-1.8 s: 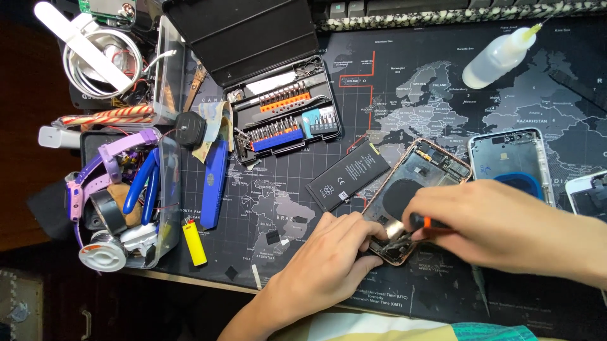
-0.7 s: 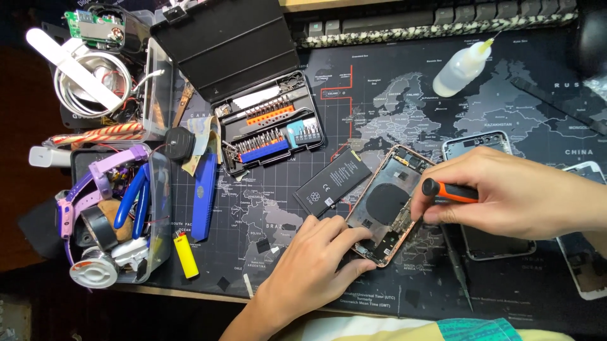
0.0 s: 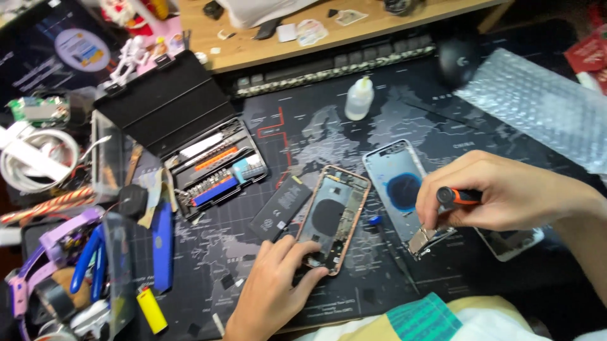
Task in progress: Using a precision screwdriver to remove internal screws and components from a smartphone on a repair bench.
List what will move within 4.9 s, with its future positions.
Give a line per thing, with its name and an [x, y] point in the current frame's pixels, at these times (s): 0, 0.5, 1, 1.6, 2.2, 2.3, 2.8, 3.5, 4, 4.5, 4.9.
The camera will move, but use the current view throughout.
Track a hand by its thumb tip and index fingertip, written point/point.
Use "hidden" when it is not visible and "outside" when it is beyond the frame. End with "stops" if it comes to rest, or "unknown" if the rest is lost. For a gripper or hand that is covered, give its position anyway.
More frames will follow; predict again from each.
orange and black precision screwdriver: [459, 197] [476, 169] [468, 165] [499, 130] [503, 122] [503, 122] [499, 117] [489, 120] [478, 123] stops
small phone logic board: [429, 239] [456, 202] [463, 192] [489, 157] [495, 150] [495, 149] [486, 138] [503, 137] stops
left hand: [325, 270]/[319, 251] [324, 267]/[317, 249] [426, 260]/[422, 234] [443, 205]/[442, 205] [418, 191]/[450, 199] [416, 190]/[450, 198] [399, 154]/[422, 145] [368, 189]/[395, 174] [392, 182]/[423, 166] [393, 179]/[426, 165] [419, 190]/[434, 192]
right hand: [437, 220]/[433, 232] [453, 194]/[446, 198] [450, 186]/[440, 191] [475, 149]/[459, 154] [479, 140]/[462, 143] [479, 141]/[462, 144] [479, 132]/[463, 136] [476, 127]/[499, 137] [466, 130]/[454, 128] [463, 132]/[452, 128] [461, 133]/[452, 132]

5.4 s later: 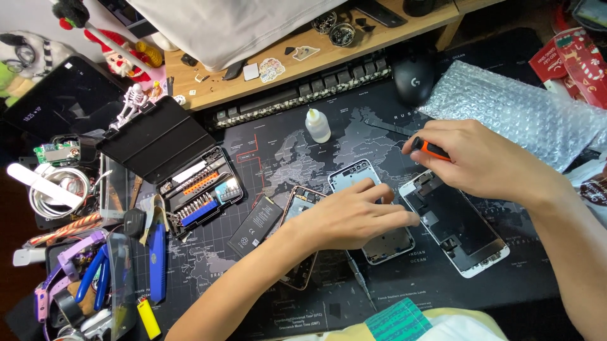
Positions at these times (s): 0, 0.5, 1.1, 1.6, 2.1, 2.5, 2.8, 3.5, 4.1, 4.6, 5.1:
orange and black precision screwdriver: [432, 149] [505, 173] [443, 262] [436, 258] [434, 257] [437, 256] [436, 256] [437, 258] [445, 261] [459, 248] [385, 232]
round blue protective film: hidden hidden [376, 212] [376, 214] [378, 217] [373, 218] [370, 217] [358, 210] [339, 189] [289, 250] [228, 309]
left hand: [384, 213]/[413, 219] [379, 214]/[407, 211] [373, 202]/[378, 196] [378, 206]/[384, 204] [388, 216]/[393, 211] [384, 208]/[384, 212] [377, 205]/[375, 211] [350, 198]/[363, 202] [329, 180]/[330, 184] [295, 232]/[287, 237] [224, 296]/[228, 294]
right hand: [415, 158]/[409, 157] [483, 160]/[462, 176] [433, 268]/[432, 254] [427, 265]/[424, 250] [426, 264]/[421, 248] [430, 264]/[428, 249] [431, 266]/[430, 249] [429, 269]/[430, 249] [435, 272]/[438, 253] [446, 249]/[443, 241] [385, 236]/[365, 202]

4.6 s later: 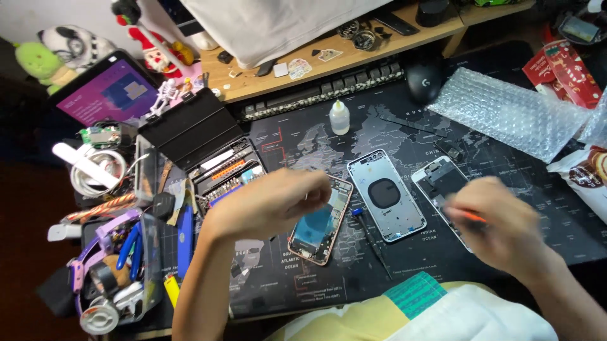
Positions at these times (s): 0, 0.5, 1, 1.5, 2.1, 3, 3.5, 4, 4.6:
orange and black precision screwdriver: [465, 215] [396, 213] [395, 215] [401, 210] [430, 119] [458, 138] [444, 136] [453, 134] [429, 149]
small phone logic board: [451, 151] [451, 151] hidden hidden hidden hidden hidden hidden [421, 188]
round blue protective film: [318, 217] [253, 279] [245, 273] [241, 268] [237, 261] stops
left hand: [325, 200]/[317, 205] [251, 265]/[254, 265] [238, 264]/[240, 264] [258, 246]/[251, 232] [320, 220]/[326, 200] [362, 198]/[357, 179] [362, 197]/[358, 182] [372, 207]/[369, 194] [391, 243]/[380, 211]
right hand: [453, 216]/[451, 210] [396, 216]/[378, 186] [396, 222]/[374, 189] [408, 218]/[378, 187] [416, 123]/[399, 109] [453, 164]/[452, 150] [437, 154]/[451, 147] [446, 146]/[444, 148] [411, 174]/[414, 174]

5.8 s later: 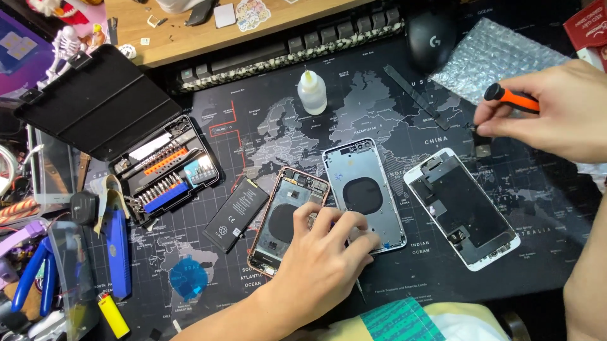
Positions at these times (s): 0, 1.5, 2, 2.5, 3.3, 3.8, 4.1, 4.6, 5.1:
orange and black precision screwdriver: [512, 99] hidden hidden hidden [507, 157] stops
left hand: [365, 249]/[372, 242] [188, 162]/[183, 154] [186, 156]/[186, 159] [189, 156]/[188, 156] [333, 244]/[325, 242] [360, 263]/[346, 244] [362, 261]/[348, 241] [359, 251]/[345, 241] [353, 248]/[344, 238]

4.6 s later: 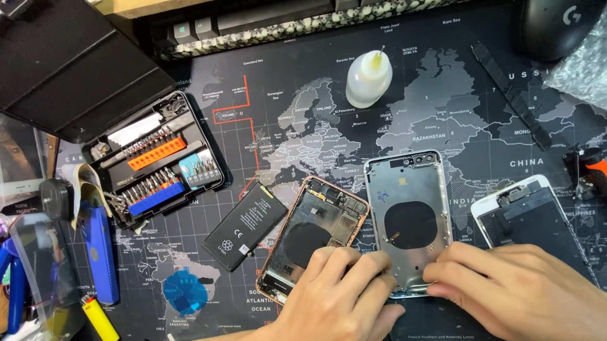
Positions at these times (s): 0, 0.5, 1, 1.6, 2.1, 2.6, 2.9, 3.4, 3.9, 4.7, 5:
left hand: [404, 298]/[385, 280] [397, 294]/[384, 277] [396, 297]/[390, 286] [401, 304]/[385, 300] [406, 312]/[382, 303] [407, 309]/[380, 302] [406, 310]/[381, 303] [408, 309]/[381, 302] [412, 311]/[400, 285] [418, 305]/[403, 312] [414, 304]/[407, 316]
right hand: [436, 293]/[432, 279] [433, 291]/[423, 277] [429, 291]/[417, 280] [444, 288]/[436, 280] [446, 289]/[441, 280] [448, 293]/[443, 281] [448, 295]/[448, 281] [444, 296]/[439, 277] [441, 300]/[435, 289] [466, 290]/[465, 276] [462, 289]/[461, 278]

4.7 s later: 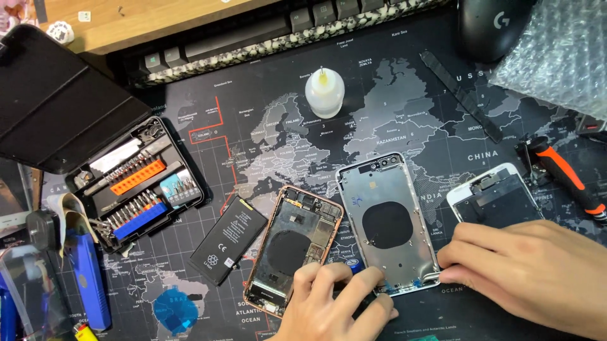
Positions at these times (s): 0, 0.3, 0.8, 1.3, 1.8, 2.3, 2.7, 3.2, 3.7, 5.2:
orange and black precision screwdriver: [565, 173] [565, 173] [565, 173] [565, 173] [565, 173] [565, 173] [565, 173] [565, 173] [565, 173] [505, 135]
small blue film strip: [403, 287] [403, 287] [403, 287] [392, 310] [388, 307] [385, 290] [388, 287] [389, 288] [381, 291] [254, 111]
left hand: [396, 297]/[383, 306] [392, 297]/[387, 309] [403, 300]/[386, 304] [409, 314]/[390, 302] [399, 306]/[381, 307] [380, 286]/[371, 285] [385, 288]/[376, 284] [389, 292]/[383, 287] [387, 307]/[371, 302] [235, 94]/[212, 114]
right hand: [446, 280]/[445, 266] [443, 279]/[442, 268] [438, 274]/[438, 275] [431, 307]/[428, 291] [428, 306]/[424, 289] [430, 280]/[421, 270] [423, 283]/[418, 271] [421, 293]/[424, 284] [427, 300]/[430, 290] [493, 157]/[485, 134]

